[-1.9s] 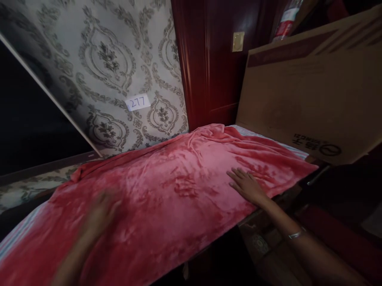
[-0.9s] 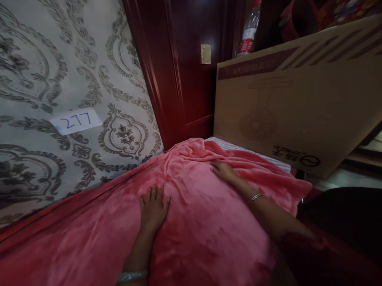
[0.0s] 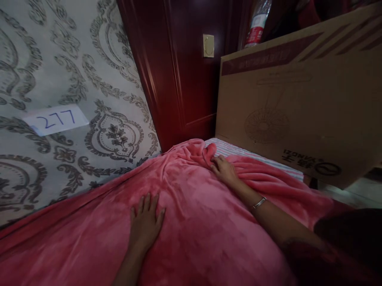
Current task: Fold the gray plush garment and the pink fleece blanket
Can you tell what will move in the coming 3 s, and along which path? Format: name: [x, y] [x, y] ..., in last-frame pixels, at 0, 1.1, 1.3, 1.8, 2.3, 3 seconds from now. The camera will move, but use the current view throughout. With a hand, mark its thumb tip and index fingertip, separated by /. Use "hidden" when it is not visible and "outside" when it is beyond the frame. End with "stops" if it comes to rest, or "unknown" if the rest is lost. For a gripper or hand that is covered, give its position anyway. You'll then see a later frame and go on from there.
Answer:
pink fleece blanket: [179, 214] [182, 204] stops

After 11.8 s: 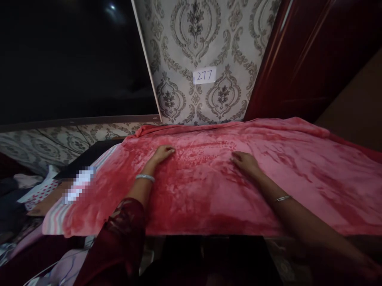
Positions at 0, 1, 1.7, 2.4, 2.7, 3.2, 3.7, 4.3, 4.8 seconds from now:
pink fleece blanket: [224, 176] [212, 182] stops
left hand: [174, 150]/[174, 150] [184, 155]/[184, 154] [180, 149]/[182, 150] [181, 147]/[182, 149] [182, 151]/[182, 151] [180, 152]/[180, 155] [178, 147]/[179, 151] [178, 149]/[180, 153] [175, 152]/[176, 153]
right hand: [231, 157]/[229, 154] [213, 155]/[211, 154] [216, 149]/[214, 152] [211, 152]/[210, 153] [213, 150]/[212, 153] [213, 150]/[212, 153] [215, 148]/[213, 151] [206, 150]/[205, 150] [201, 152]/[201, 156]

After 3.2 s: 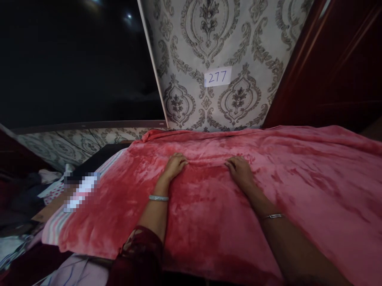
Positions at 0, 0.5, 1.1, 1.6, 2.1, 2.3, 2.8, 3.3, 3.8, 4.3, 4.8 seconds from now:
left hand: [186, 162]/[186, 165] [185, 156]/[186, 161] [185, 158]/[187, 162] [181, 162]/[182, 162] [156, 165]/[162, 160] [159, 168]/[163, 163] [155, 159]/[159, 160] [152, 151]/[155, 156] [164, 156]/[162, 163] [166, 160]/[165, 165] [165, 156]/[165, 158]
right hand: [225, 162]/[224, 166] [227, 160]/[225, 163] [217, 162]/[215, 161] [210, 164]/[210, 168] [211, 163]/[210, 167] [211, 163]/[210, 167] [211, 163]/[210, 167] [212, 163]/[211, 166] [213, 162]/[213, 167] [213, 161]/[212, 166] [211, 162]/[210, 166]

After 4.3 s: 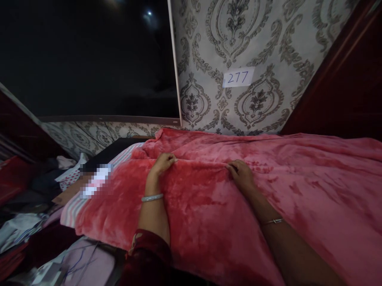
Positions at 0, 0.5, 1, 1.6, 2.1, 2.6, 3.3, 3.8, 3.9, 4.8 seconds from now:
pink fleece blanket: [230, 199] [225, 196] [228, 190] [235, 189] [237, 186] [239, 187] [248, 206] [245, 212] [248, 215] [241, 215]
left hand: [178, 158]/[176, 162] [176, 153]/[176, 156] [211, 160]/[211, 164] [210, 157]/[209, 160] [208, 154]/[206, 157] [207, 153]/[205, 155] [211, 158]/[209, 161] [212, 171]/[210, 175] [215, 172]/[213, 174] [220, 197]/[218, 194]
right hand: [226, 163]/[224, 168] [223, 164]/[222, 167] [223, 163]/[221, 162] [311, 178]/[303, 169] [326, 170]/[314, 168] [345, 167]/[330, 164] outside outside outside [226, 199]/[221, 201]

